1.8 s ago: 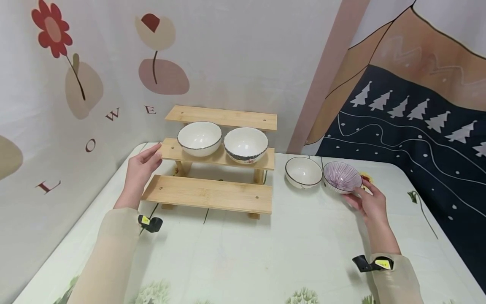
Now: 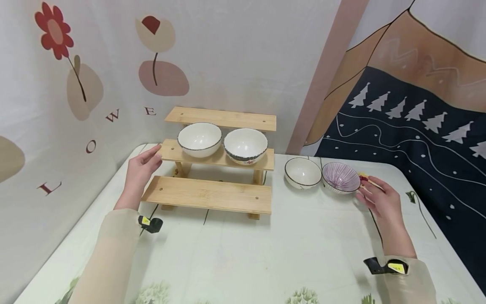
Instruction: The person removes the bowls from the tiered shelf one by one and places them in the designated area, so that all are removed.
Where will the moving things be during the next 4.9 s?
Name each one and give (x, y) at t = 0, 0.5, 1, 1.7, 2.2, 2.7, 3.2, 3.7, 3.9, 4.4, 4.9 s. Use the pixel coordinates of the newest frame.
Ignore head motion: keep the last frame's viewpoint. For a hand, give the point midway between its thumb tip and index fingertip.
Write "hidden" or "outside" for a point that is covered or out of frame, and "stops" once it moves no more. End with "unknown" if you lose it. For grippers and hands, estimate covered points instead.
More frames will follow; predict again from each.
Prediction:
right hand: (362, 177) (365, 176) (361, 172) (349, 165) (339, 160) (325, 156) (311, 150) (294, 147) (287, 146) (270, 145) (262, 145)

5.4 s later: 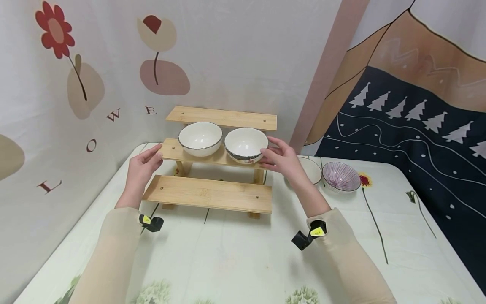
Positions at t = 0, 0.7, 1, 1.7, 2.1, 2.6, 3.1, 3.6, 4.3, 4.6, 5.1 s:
white bowl with dark patterned band: (246, 144) (246, 145) (247, 146) (262, 149) (271, 154) (282, 162) (292, 169) (297, 179) (300, 193) (302, 199) (307, 205)
right hand: (258, 143) (257, 142) (259, 144) (274, 148) (284, 152) (296, 159) (305, 167) (311, 176) (313, 190) (314, 195) (318, 201)

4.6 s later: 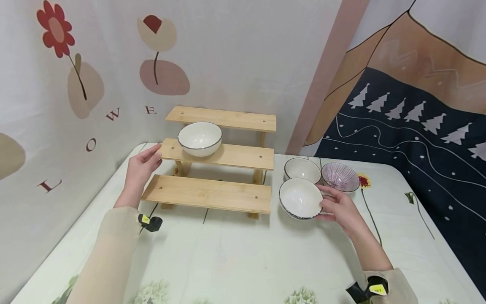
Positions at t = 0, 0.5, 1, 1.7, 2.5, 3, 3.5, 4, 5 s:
right hand: (313, 195) (317, 201) (318, 202) (318, 200) (319, 190) (317, 183) (310, 176) (296, 169) (249, 153)

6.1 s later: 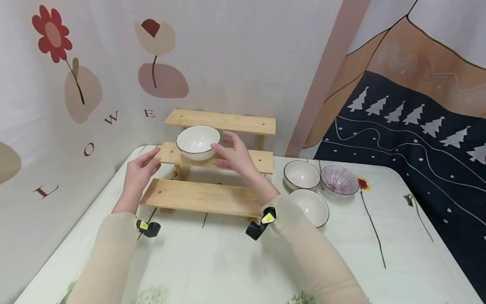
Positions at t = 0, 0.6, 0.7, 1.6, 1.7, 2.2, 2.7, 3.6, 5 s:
white bowl with thin dark rim: (198, 142) (199, 142) (199, 142) (202, 146) (202, 146) (212, 151) (232, 157) (279, 163) (347, 193)
right hand: (210, 137) (208, 138) (208, 138) (213, 142) (214, 142) (223, 145) (244, 151) (293, 159) (360, 192)

